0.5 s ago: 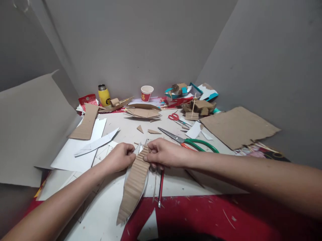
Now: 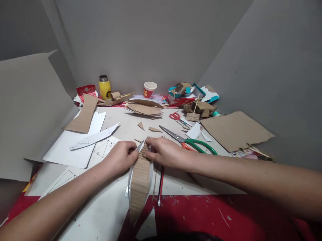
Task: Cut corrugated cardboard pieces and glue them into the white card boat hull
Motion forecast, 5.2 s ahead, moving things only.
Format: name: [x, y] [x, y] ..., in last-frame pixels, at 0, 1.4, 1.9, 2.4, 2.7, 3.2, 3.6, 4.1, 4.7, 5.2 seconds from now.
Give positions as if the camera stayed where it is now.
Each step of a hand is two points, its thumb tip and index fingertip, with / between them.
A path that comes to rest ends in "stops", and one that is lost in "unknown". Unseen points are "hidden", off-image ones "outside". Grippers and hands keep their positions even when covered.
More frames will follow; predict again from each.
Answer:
white card boat hull: [150, 181] [149, 180] [147, 183] [149, 184] [151, 184] [153, 180] [154, 173] [148, 162] [140, 197] [144, 168]
leaf-shaped corrugated cardboard piece: [139, 182] [138, 181] [136, 183] [138, 182] [141, 182] [143, 179] [143, 173] [137, 159] [132, 193] [134, 159]
left hand: [135, 153]/[134, 159] [143, 149]/[144, 159] [146, 148]/[143, 159] [145, 147]/[140, 157] [146, 147]/[142, 156] [144, 135]/[146, 138] [144, 139]/[157, 149] [136, 134]/[156, 149] [154, 161]/[165, 166] [136, 136]/[155, 153]
right hand: [147, 154]/[148, 153] [151, 156]/[150, 158] [151, 156]/[151, 156] [151, 155]/[149, 157] [150, 153]/[153, 156] [152, 151]/[151, 152] [159, 138]/[157, 139] [158, 136]/[159, 105] [130, 181]/[106, 168] [183, 128]/[174, 104]

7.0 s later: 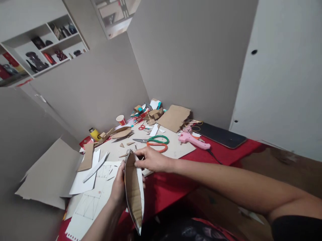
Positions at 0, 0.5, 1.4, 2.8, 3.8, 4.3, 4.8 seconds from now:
white card boat hull: [140, 191] [133, 184] [131, 185] [132, 154] [121, 175] [129, 182] [130, 183]
leaf-shaped corrugated cardboard piece: [132, 189] [127, 184] [126, 187] [129, 149] [121, 168] [132, 177] [133, 177]
left hand: [126, 161]/[141, 166] [124, 163]/[135, 169] [123, 163]/[137, 171] [111, 159]/[120, 160] [110, 161]/[112, 159] [120, 162]/[124, 159] [123, 163]/[127, 158]
right hand: [137, 165]/[134, 166] [130, 163]/[128, 165] [127, 165]/[126, 167] [137, 140]/[139, 141] [130, 170]/[126, 159] [129, 170]/[125, 164] [129, 166]/[124, 159]

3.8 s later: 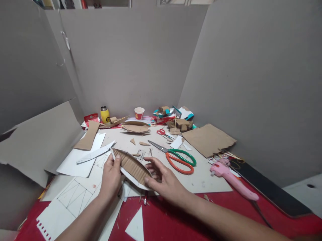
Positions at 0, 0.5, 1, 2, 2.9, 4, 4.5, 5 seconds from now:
white card boat hull: [131, 178] [142, 194] [144, 197] [148, 203] [161, 201] [160, 202] [160, 198] [159, 197]
leaf-shaped corrugated cardboard piece: [133, 169] [149, 189] [151, 191] [153, 197] [152, 198] [152, 200] [151, 197] [150, 195]
left hand: [122, 155]/[123, 152] [138, 163]/[141, 160] [142, 167]/[145, 161] [141, 166]/[142, 154] [145, 170]/[145, 158] [146, 172]/[150, 163] [150, 172]/[148, 161] [150, 170]/[151, 166]
right hand: [146, 177]/[143, 161] [145, 177]/[140, 166] [147, 172]/[141, 160] [147, 171]/[139, 158] [149, 167]/[143, 156] [149, 168]/[148, 170] [151, 165]/[149, 164] [152, 164]/[152, 165]

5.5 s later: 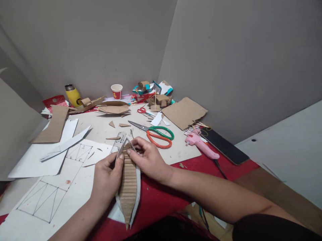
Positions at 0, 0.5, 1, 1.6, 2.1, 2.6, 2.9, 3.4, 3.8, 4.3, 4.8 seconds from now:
white card boat hull: [138, 183] [140, 186] [139, 184] [135, 187] [133, 189] [133, 186] [135, 185] [127, 186] [88, 176] [88, 164] [87, 184]
leaf-shaped corrugated cardboard piece: [128, 183] [132, 186] [129, 184] [125, 188] [122, 191] [122, 187] [124, 185] [117, 185] [99, 178] [99, 168] [100, 184]
pink hot glue gun: [200, 143] [200, 143] [200, 143] [200, 143] [200, 143] [200, 143] [200, 143] [200, 143] [200, 143] [200, 143] [194, 139]
left hand: [124, 156]/[128, 151] [128, 158]/[123, 140] [120, 148]/[133, 145] [122, 150]/[137, 152] [121, 152]/[142, 171] [121, 151]/[143, 164] [120, 152]/[143, 166] [117, 150]/[129, 153] [99, 147]/[107, 142] [101, 150]/[107, 143] [102, 149]/[110, 147]
right hand: [129, 151]/[128, 151] [127, 151]/[122, 139] [127, 146]/[124, 132] [132, 142]/[123, 133] [128, 141]/[119, 142] [128, 139]/[120, 144] [128, 141]/[121, 146] [127, 138]/[121, 140] [162, 137]/[158, 137] [202, 130]/[203, 130] [198, 145]/[198, 139]

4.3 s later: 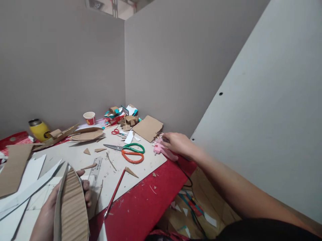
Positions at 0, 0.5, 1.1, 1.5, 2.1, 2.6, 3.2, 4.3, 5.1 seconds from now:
white card boat hull: [59, 208] [57, 232] [55, 237] [37, 240] [42, 228] [50, 223] [50, 221] [91, 212] [90, 209]
leaf-shaped corrugated cardboard piece: [73, 208] [73, 226] [71, 229] [51, 237] [52, 230] [58, 225] [59, 222] [80, 220] [80, 216]
pink hot glue gun: [164, 150] [160, 151] [169, 138] [125, 157] [118, 170] [115, 171] [114, 174] [103, 187] [102, 190]
left hand: [75, 186]/[81, 176] [74, 183]/[84, 178] [72, 183]/[86, 180] [67, 191]/[74, 204] [64, 199]/[56, 233] [61, 200]/[61, 231] [61, 197]/[65, 226] [69, 199]/[64, 190] [71, 201]/[66, 193]
right hand: [162, 143]/[163, 142] [164, 155]/[163, 150] [162, 146]/[157, 148] [121, 173]/[119, 178] [122, 177]/[113, 189] [121, 179]/[111, 189] [121, 182]/[122, 189] [107, 189]/[112, 186] [107, 189]/[112, 188]

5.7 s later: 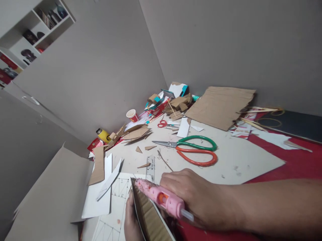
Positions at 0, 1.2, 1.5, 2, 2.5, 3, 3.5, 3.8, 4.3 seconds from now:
white card boat hull: [156, 212] [145, 211] [154, 214] [175, 217] [177, 215] [173, 219] [173, 220] [174, 220] [176, 222]
leaf-shaped corrugated cardboard piece: [149, 216] [138, 218] [146, 220] [163, 219] [168, 220] [165, 224] [165, 223] [166, 224] [168, 225]
pink hot glue gun: [161, 197] [163, 168] [170, 169] [168, 162] stops
left hand: [135, 195]/[136, 190] [122, 190]/[130, 191] [130, 195]/[139, 195] [141, 189]/[149, 186] [155, 189]/[148, 184] [152, 190]/[150, 193] [152, 191]/[152, 191] stops
right hand: [166, 205]/[172, 203] [168, 171]/[169, 170] [170, 177]/[169, 167] [162, 192]/[166, 194] [162, 185]/[164, 187] [159, 191]/[161, 192] [159, 190]/[155, 189] stops

